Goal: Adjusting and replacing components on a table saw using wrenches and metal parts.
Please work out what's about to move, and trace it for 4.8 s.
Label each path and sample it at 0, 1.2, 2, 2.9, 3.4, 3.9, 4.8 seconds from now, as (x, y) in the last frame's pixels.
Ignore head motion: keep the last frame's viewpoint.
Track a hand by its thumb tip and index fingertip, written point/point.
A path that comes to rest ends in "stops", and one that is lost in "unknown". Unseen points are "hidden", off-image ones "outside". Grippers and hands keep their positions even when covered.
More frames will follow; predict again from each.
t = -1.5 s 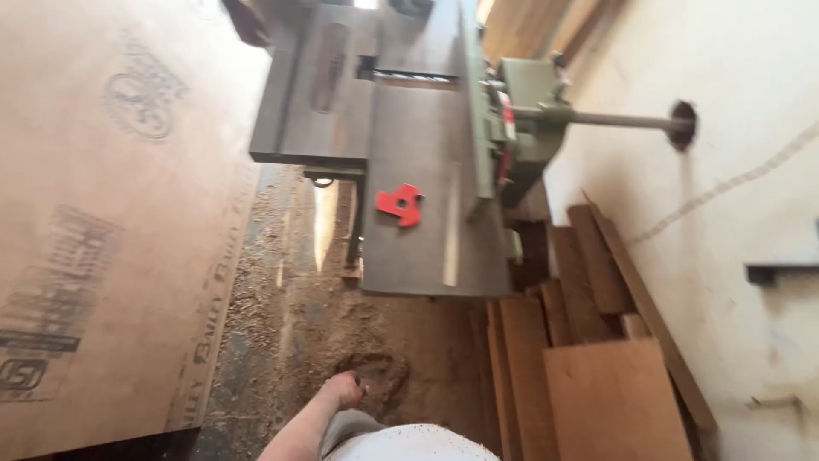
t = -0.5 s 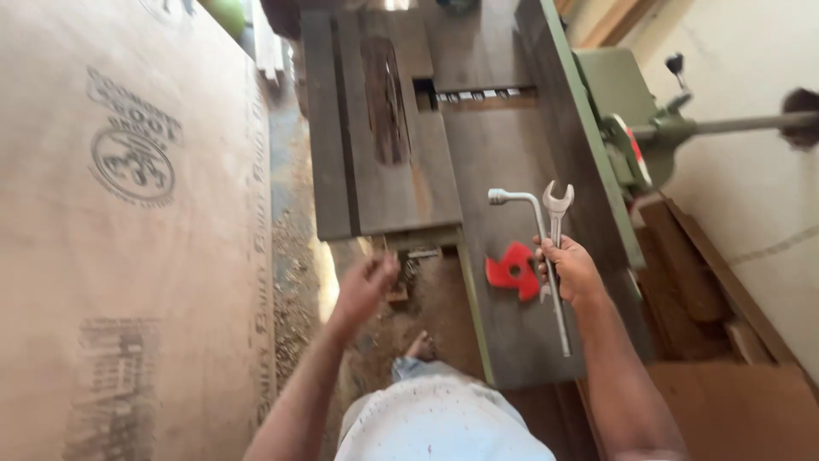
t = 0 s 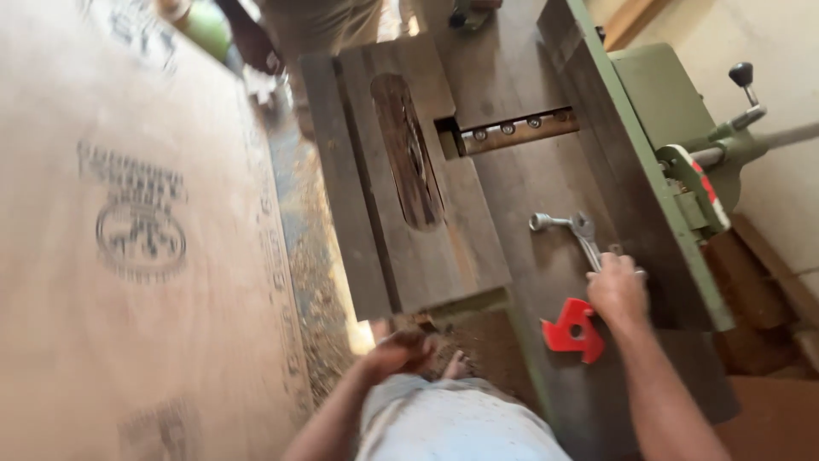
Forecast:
L-shaped socket wrench: (586, 238) (595, 264) (595, 264) (596, 259) (635, 243) (641, 133) (548, 80)
double open-ended spanner: (594, 252) (611, 268) stops
slotted wooden throat plate: (407, 151) (499, 152) (557, 323) (565, 336) stops
circular saw blade: (416, 147) (416, 147) (416, 147) (416, 147) (416, 147) (416, 147) (435, 144)
left hand: (423, 339)/(426, 344) (359, 345)/(363, 349) (396, 339)/(389, 338) (414, 362)/(407, 355) (457, 301)/(447, 299) (435, 187)/(421, 168) (440, 185)/(431, 173)
right hand: (593, 271)/(606, 261) (507, 247)/(537, 206) (570, 400)/(595, 366) (608, 302)/(612, 279) (628, 255)/(616, 245) (601, 150)/(597, 160) (534, 90)/(530, 103)

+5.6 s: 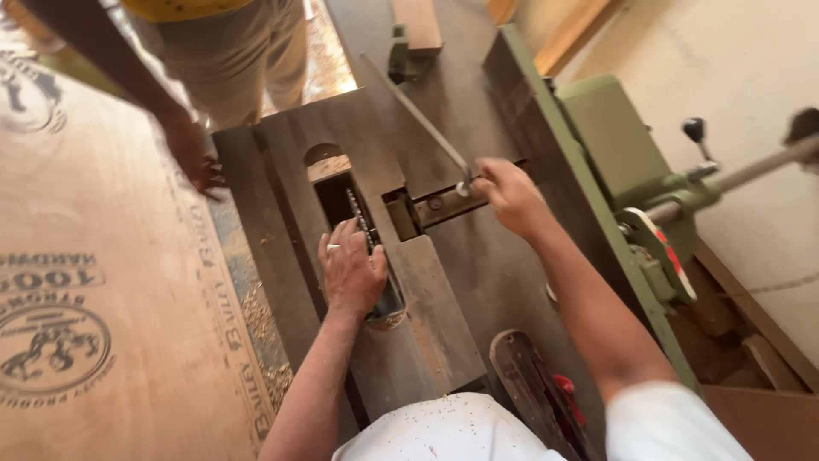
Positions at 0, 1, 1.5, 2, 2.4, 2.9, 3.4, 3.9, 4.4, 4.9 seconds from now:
double open-ended spanner: (552, 292) (568, 301) (596, 299) (336, 154) (338, 191) (347, 211) (359, 222) (380, 289) (379, 263) (498, 257)
left hand: (379, 249)/(363, 232) (345, 282)/(339, 271) (335, 307)/(329, 297) (351, 316)/(333, 299) (353, 316)/(334, 298) (356, 310)/(336, 293) (347, 160)/(364, 160) (366, 292)/(361, 270) (358, 309)/(360, 293) (363, 242)/(359, 224)
right hand: (484, 180)/(487, 171) (583, 354)/(596, 327) (624, 293)/(635, 293) (326, 79)/(327, 103) (295, 126)/(300, 142) (321, 156)/(322, 178) (348, 175)/(338, 190) (377, 270)/(385, 260) (367, 288)/(380, 270) (494, 290)/(499, 257)

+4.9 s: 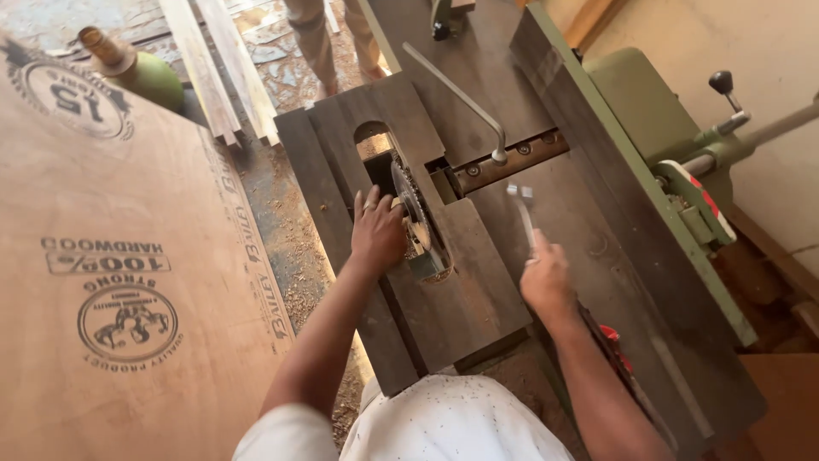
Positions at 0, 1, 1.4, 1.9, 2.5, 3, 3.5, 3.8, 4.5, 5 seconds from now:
steel hex nut: (398, 207) hidden hidden hidden hidden hidden hidden hidden (476, 259) (488, 262)
left hand: (403, 222)/(399, 206) (407, 222)/(403, 212) (412, 221)/(406, 217) (399, 207)/(394, 201) (398, 208)/(394, 204) (398, 211)/(394, 202) (399, 209)/(395, 203) (401, 207)/(397, 190) (418, 218)/(399, 189) (415, 222)/(396, 205)
right hand: (527, 263)/(531, 233) (411, 230)/(411, 239) (410, 234)/(410, 244) (399, 235)/(399, 245) (394, 229)/(390, 233) (392, 228)/(392, 236) (395, 228)/(392, 230) (396, 230)/(394, 228) (457, 265)/(467, 247) (472, 266)/(485, 247)

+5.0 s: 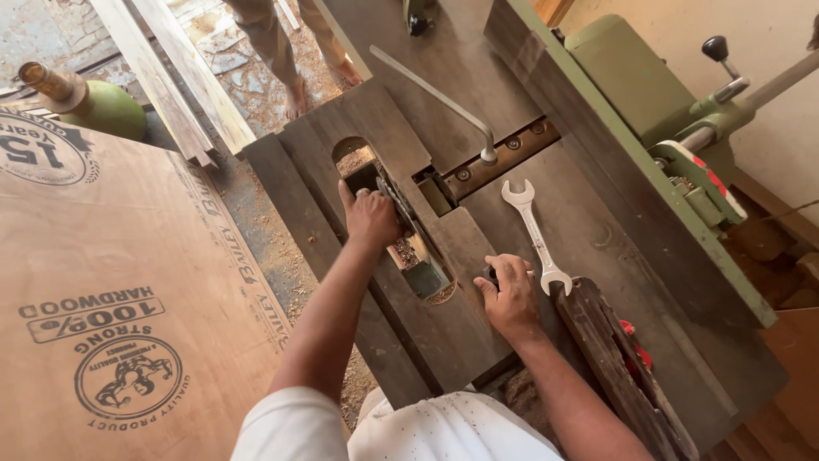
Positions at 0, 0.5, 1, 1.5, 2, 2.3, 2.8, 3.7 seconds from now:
circular saw blade: (397, 209) (397, 209) (397, 209) (397, 209) (397, 209) (386, 200) (384, 210) (375, 212)
round metal flange washer: hidden hidden hidden (390, 222) (383, 296) (370, 307) stops
left hand: (409, 236)/(386, 218) (408, 236)/(388, 195) (409, 239)/(387, 196) (396, 235)/(379, 210) (398, 314)/(368, 269) (393, 327)/(356, 288) (392, 326)/(356, 286) (395, 319)/(358, 279)
right hand: (477, 280)/(489, 258) (477, 278)/(488, 257) (478, 277)/(489, 255) (478, 277)/(490, 255) (453, 274)/(468, 249) (398, 215)/(410, 207) (390, 202)/(401, 199) (386, 197)/(396, 194)

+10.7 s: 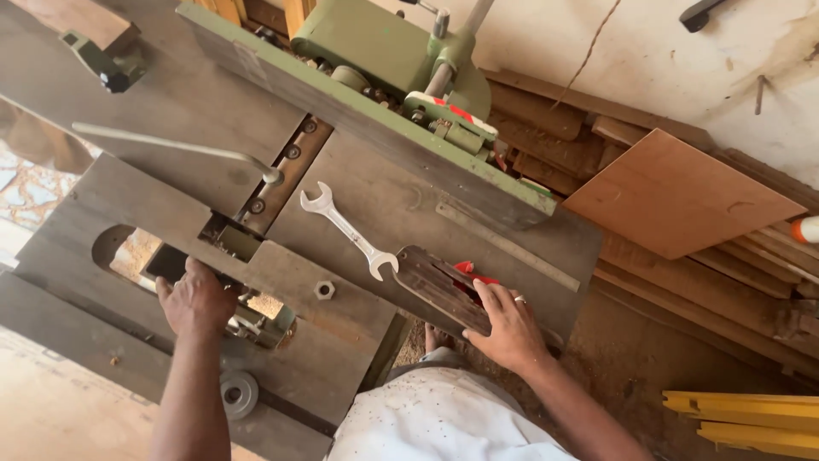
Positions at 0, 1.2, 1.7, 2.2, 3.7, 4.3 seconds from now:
red three-wing cutter: (473, 275) (470, 304) (467, 302) (388, 293) (214, 309) (218, 296)
slotted wooden throat plate: (467, 297) (502, 258) stops
left hand: (246, 287)/(197, 270) (225, 276)/(201, 264) (357, 364)/(360, 350) (317, 389)/(312, 375) (225, 420)/(202, 413) (225, 420)/(214, 414)
right hand: (468, 340)/(480, 279) (487, 320)/(488, 287) (484, 314)/(480, 298) (410, 303)/(401, 289) (197, 307)/(219, 299) (203, 297)/(218, 289)

